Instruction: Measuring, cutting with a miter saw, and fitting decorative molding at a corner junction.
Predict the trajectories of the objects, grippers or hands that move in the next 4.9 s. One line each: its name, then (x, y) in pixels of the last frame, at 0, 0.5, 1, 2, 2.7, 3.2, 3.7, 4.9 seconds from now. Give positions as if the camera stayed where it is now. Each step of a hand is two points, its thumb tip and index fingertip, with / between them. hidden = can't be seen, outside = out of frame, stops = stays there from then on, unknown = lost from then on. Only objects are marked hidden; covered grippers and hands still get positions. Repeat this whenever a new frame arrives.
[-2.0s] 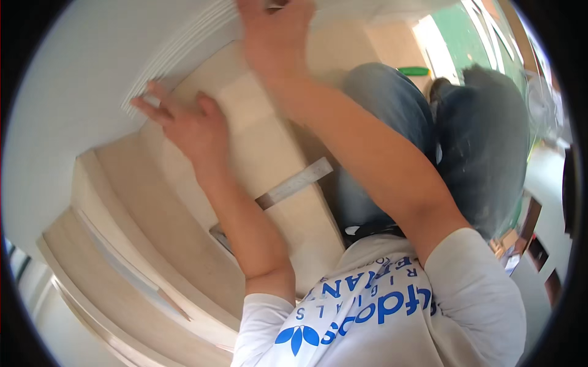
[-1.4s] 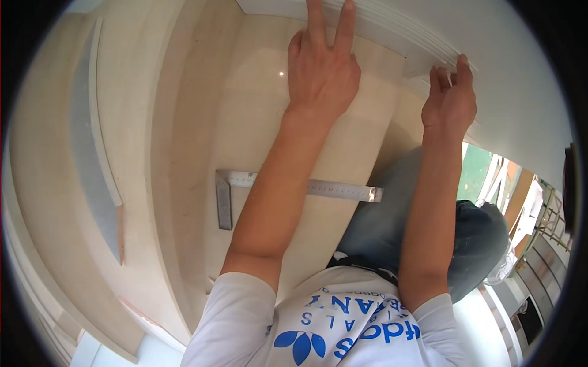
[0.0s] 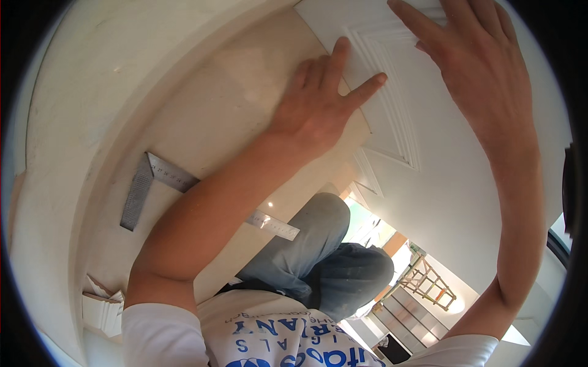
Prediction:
notched white molding piece: (363, 14) (363, 16) (364, 17) outside stops
long white mitered molding piece: (379, 101) (381, 98) (381, 99) (359, 86) (357, 62) (350, 55) (338, 64) (344, 59)
left hand: (338, 101)/(377, 79) (333, 94)/(373, 63) (330, 90)/(366, 47) (327, 87)/(349, 26) (329, 85)/(343, 18) (326, 69)/(324, 2) (321, 78)/(331, 22) (312, 42)/(299, 0)
right hand: (441, 44)/(425, 22) (430, 33)/(412, 7) (429, 40)/(404, 7) (393, 180)/(414, 165) (389, 171)/(399, 155) (384, 169)/(393, 154) (373, 173)/(389, 157) (369, 172)/(385, 157)

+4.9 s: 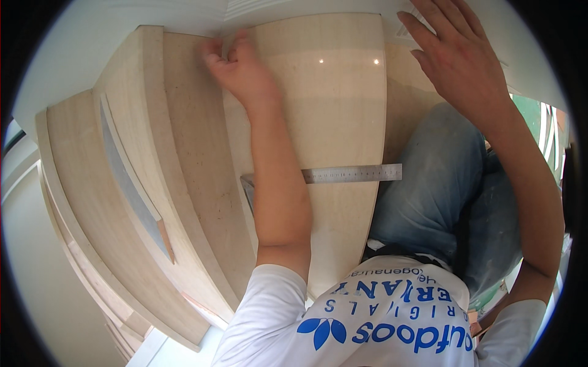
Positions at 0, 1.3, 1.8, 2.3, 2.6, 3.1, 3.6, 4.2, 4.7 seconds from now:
notched white molding piece: (184, 17) outside outside outside outside outside outside outside hidden
long white mitered molding piece: (285, 7) outside outside outside outside (319, 3) (314, 8) (350, 12) (349, 2)
left hand: (245, 40)/(214, 36) (310, 27)/(285, 6) (309, 25)/(284, 6) (310, 30)/outside (314, 32)/outside (323, 30)/(307, 13) (320, 30)/(307, 6) (316, 30)/(311, 22) (246, 18)/(241, 7)
right hand: (424, 54)/(417, 23) (174, 1)/outside outside outside outside outside outside outside unknown

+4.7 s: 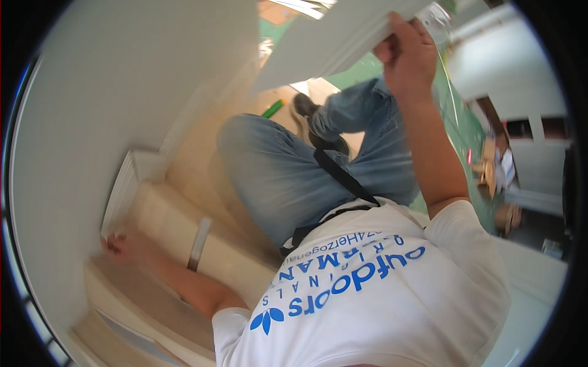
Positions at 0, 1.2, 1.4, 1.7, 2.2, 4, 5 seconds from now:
notched white molding piece: (331, 41) (324, 2) outside outside outside outside outside
left hand: (110, 239)/(105, 235) outside/(311, 1) outside outside outside outside outside
right hand: (391, 20)/(379, 7) (364, 25)/(369, 20) outside outside outside outside outside

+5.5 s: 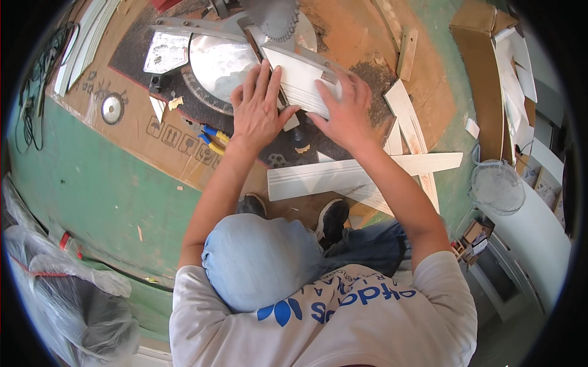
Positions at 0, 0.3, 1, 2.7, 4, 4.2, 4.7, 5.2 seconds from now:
notched white molding piece: (300, 81) (300, 79) (298, 77) (293, 79) (285, 75) (291, 72) (296, 90) (294, 96)
red miter saw: (257, 28) (257, 28) (257, 28) (257, 28) (285, 34) (293, 36) (250, 34) (260, 48)
right hand: (315, 115)/(316, 85) (317, 115)/(316, 86) (309, 112)/(305, 86) (306, 111)/(306, 83) (303, 107)/(301, 76) (302, 105)/(299, 76) (310, 106)/(307, 75) (308, 105)/(306, 77)

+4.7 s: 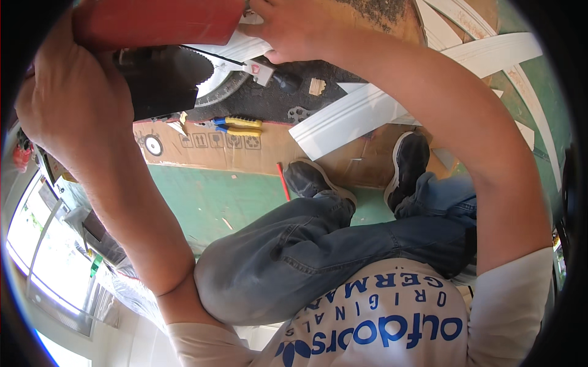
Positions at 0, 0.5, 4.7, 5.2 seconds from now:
notched white molding piece: (243, 44) (247, 50) (246, 50) (231, 38)
red miter saw: (156, 50) (185, 49) hidden hidden

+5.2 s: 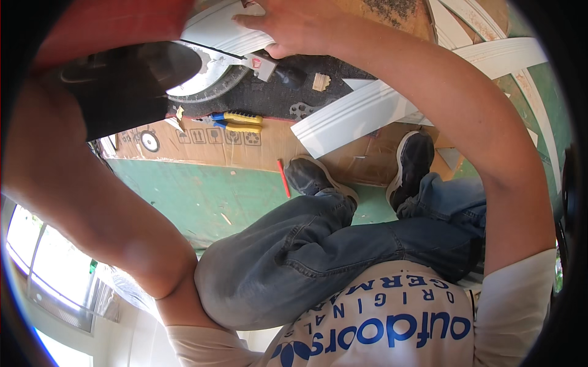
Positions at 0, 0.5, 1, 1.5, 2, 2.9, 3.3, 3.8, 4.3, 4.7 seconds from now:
notched white molding piece: (230, 29) (244, 42) (251, 40) (250, 41) (249, 41) (251, 45) (251, 45) (251, 49) hidden hidden
red miter saw: hidden (156, 52) (170, 46) (173, 44) (174, 44) (181, 43) (187, 43) (199, 42) (215, 38) (226, 36)
right hand: (276, 44)/(246, 12) (272, 46)/(242, 15) (273, 42)/(243, 14) (274, 40)/(248, 14) (274, 42)/(251, 16) (276, 44)/(253, 16) (276, 46)/(249, 15) (272, 44)/(240, 11) (265, 40)/(235, 6) (259, 35)/(229, 6)

